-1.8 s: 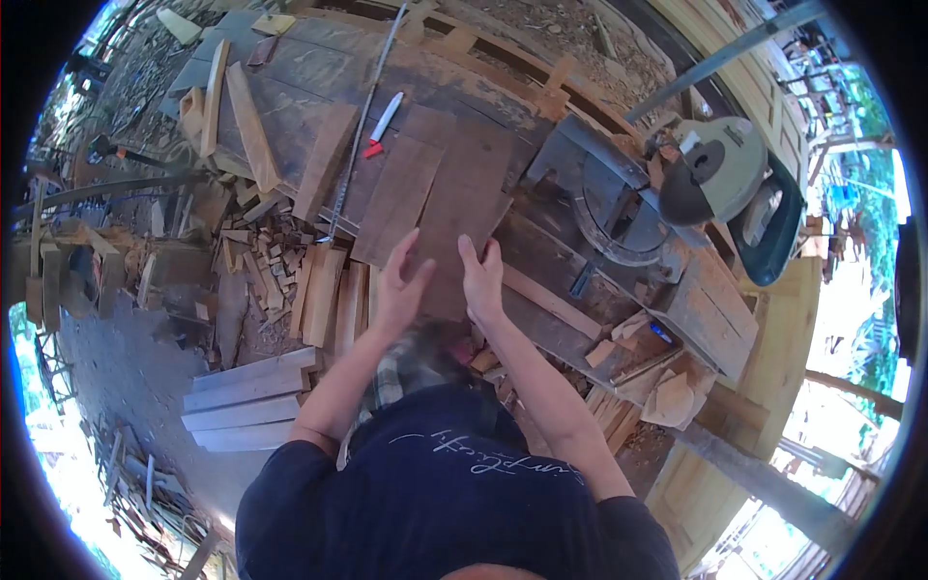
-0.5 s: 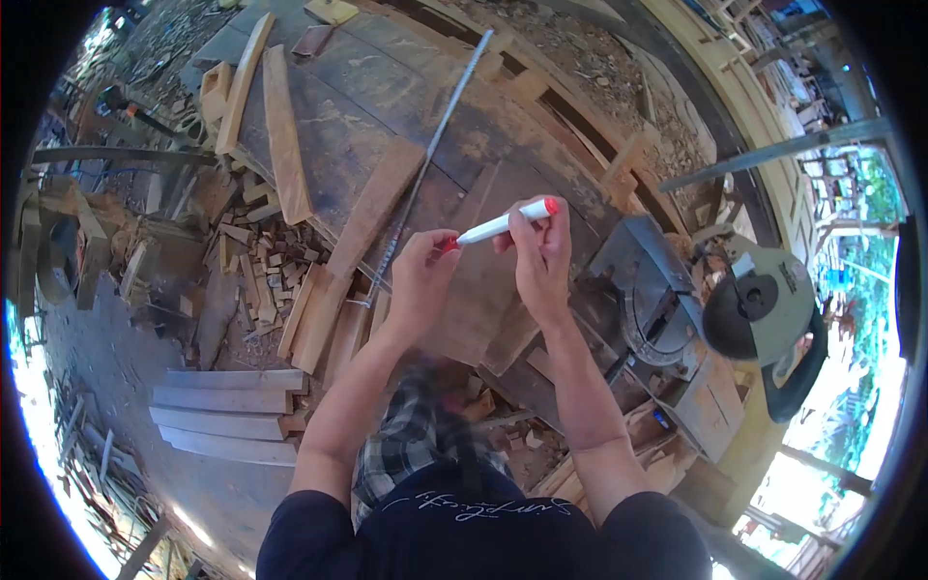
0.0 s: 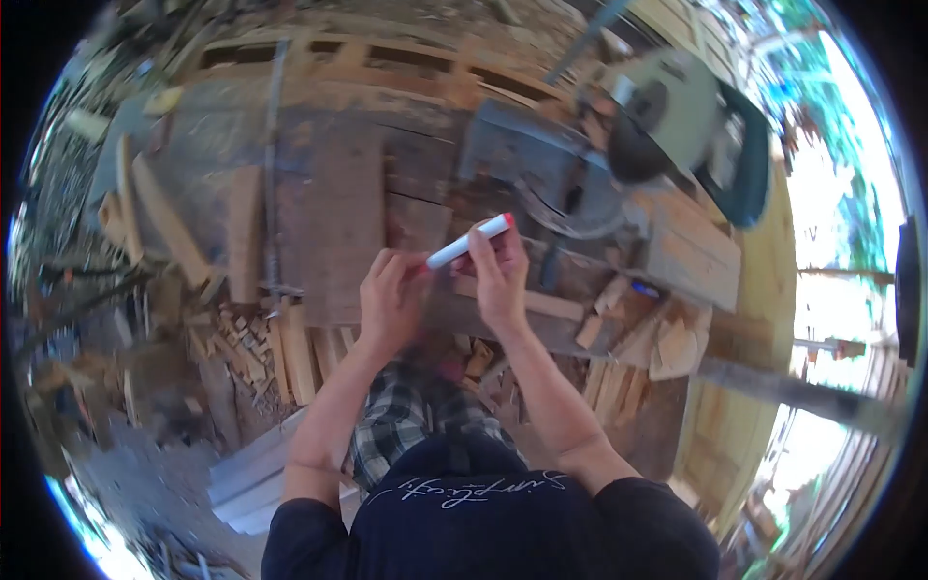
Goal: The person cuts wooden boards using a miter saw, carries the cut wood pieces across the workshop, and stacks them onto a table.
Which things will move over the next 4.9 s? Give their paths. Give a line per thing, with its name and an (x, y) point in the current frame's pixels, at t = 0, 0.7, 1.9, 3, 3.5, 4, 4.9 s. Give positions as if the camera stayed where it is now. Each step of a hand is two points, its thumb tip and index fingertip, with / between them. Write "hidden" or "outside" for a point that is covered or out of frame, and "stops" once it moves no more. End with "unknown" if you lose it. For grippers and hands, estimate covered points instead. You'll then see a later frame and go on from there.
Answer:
white marker with red cap: (467, 242) (639, 297) (641, 295) (641, 295) (641, 295) (641, 295) hidden
stack of flat brown wooden boards: (345, 225) (345, 225) (337, 227) (520, 425) (570, 503) (535, 526) (509, 569)
narrow wooden block: (244, 232) (244, 232) (244, 232) (206, 306) (350, 486) (359, 568) (391, 569)
left hand: (423, 274)/(424, 258) (584, 370)/(582, 349) (339, 306)/(309, 305) (237, 342)/(238, 334) (356, 487)/(357, 483) (366, 563)/(354, 565) (382, 569)/(386, 565)
right hand: (475, 232)/(475, 232) (645, 302)/(634, 306) (352, 293)/(376, 268) (550, 479)/(548, 455) (570, 518)/(578, 506) (551, 534)/(554, 523) outside/(531, 578)

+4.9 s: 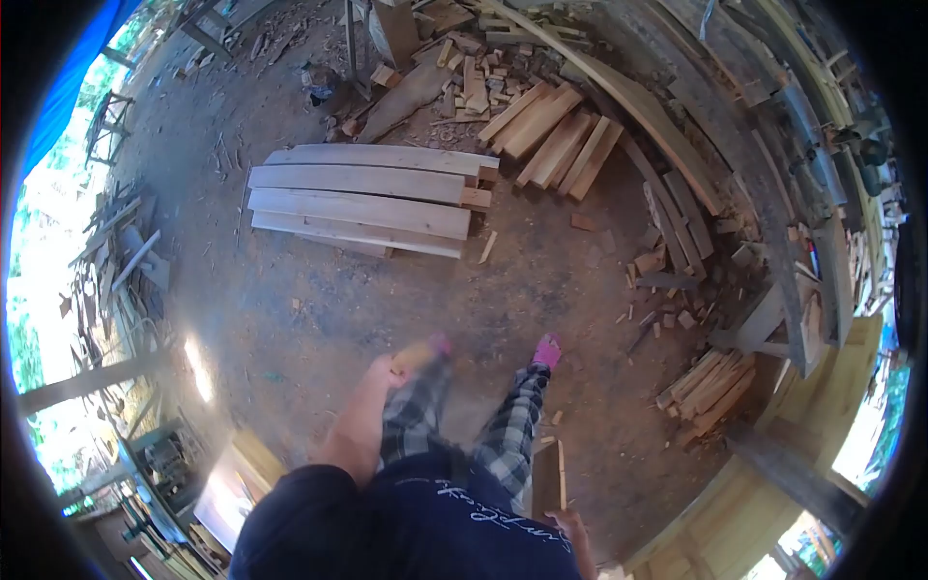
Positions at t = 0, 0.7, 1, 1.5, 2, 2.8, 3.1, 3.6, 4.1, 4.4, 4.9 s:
stack of flat brown wooden boards: (547, 478) (516, 455) (515, 470) (534, 477) (528, 458) (465, 421) (417, 379) (327, 299) (213, 209) (199, 190) (180, 122)
left hand: (392, 350)/(401, 353) (250, 331)/(251, 326) (358, 426)/(355, 419) (389, 471)/(401, 443) (299, 386)/(288, 354) (273, 388)/(276, 383) (244, 345)/(247, 340) (229, 228)/(238, 226) (205, 201)/(219, 211) (200, 182)/(212, 188) (178, 115)/(190, 119)
right hand: (546, 513)/(551, 517) (511, 484)/(522, 483) (514, 496)/(529, 493) (532, 505)/(545, 499) (526, 486)/(543, 479) (464, 452)/(486, 443) (406, 417)/(430, 416) (311, 321)/(318, 329) (194, 234)/(204, 235) (177, 212)/(194, 215) (173, 126)/(186, 131)

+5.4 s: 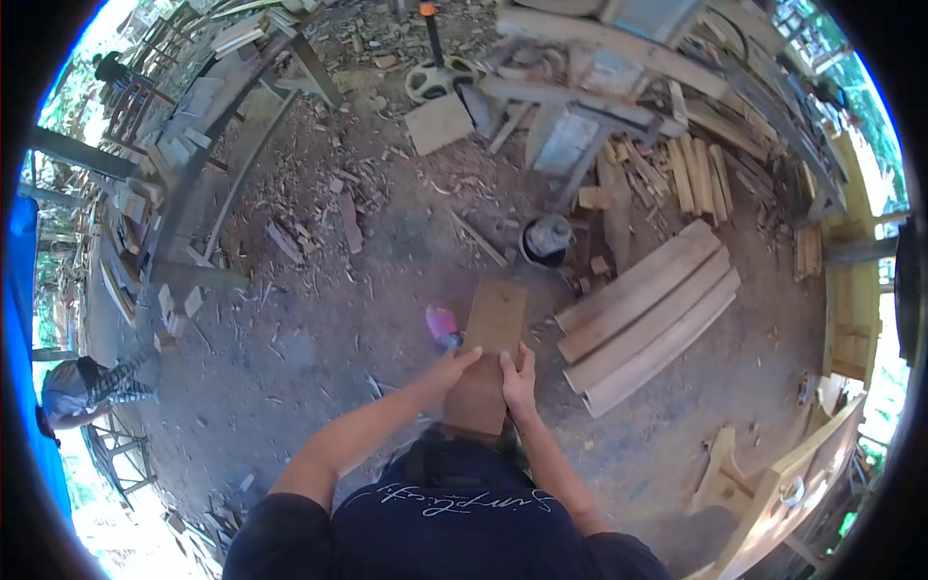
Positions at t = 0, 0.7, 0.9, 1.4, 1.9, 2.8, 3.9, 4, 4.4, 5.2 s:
stack of flat brown wooden boards: (486, 357) (233, 168) (185, 154) (177, 156) (179, 141) (170, 148) stops
left hand: (480, 350)/(483, 355) (200, 183)/(210, 185) (166, 166)/(172, 169) (166, 156)/(168, 165) (170, 124)/(162, 129) (189, 101)/(183, 107) (182, 106)/(181, 108) (186, 99)/(182, 99) (217, 58)/(230, 55) (204, 176)/(207, 175)
right hand: (505, 355)/(516, 342) (264, 173)/(273, 175) (255, 158)/(258, 162) (242, 95)/(246, 96) (286, 106)/(294, 109) (319, 118)/(323, 120) (310, 107)/(315, 110) (311, 109)/(316, 112) (212, 44)/(218, 40) (277, 173)/(282, 178)

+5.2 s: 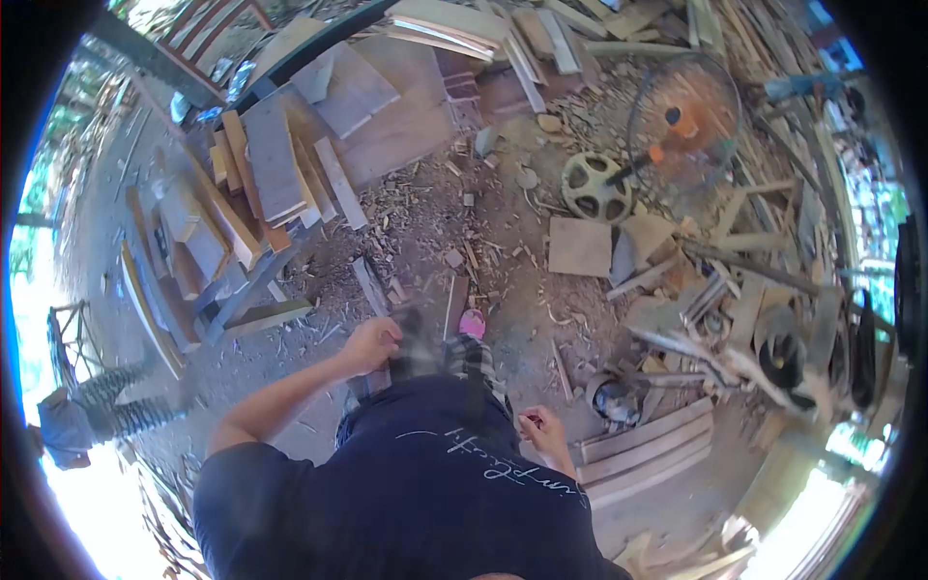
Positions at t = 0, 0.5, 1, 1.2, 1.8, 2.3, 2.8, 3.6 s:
left hand: (400, 352)/(397, 341) (307, 389)/(310, 378) (256, 438)/(259, 426) (223, 442)/(225, 428) (153, 381)/(158, 372) (123, 322)/(127, 314) (109, 245)/(112, 245) (108, 149)/(113, 150)
right hand: (523, 418)/(521, 417) (396, 471)/(403, 467) (334, 508)/(339, 507) (305, 513)/(309, 512) (205, 448)/(212, 452) (160, 393)/(166, 394) (104, 290)/(107, 292) (106, 166)/(112, 170)

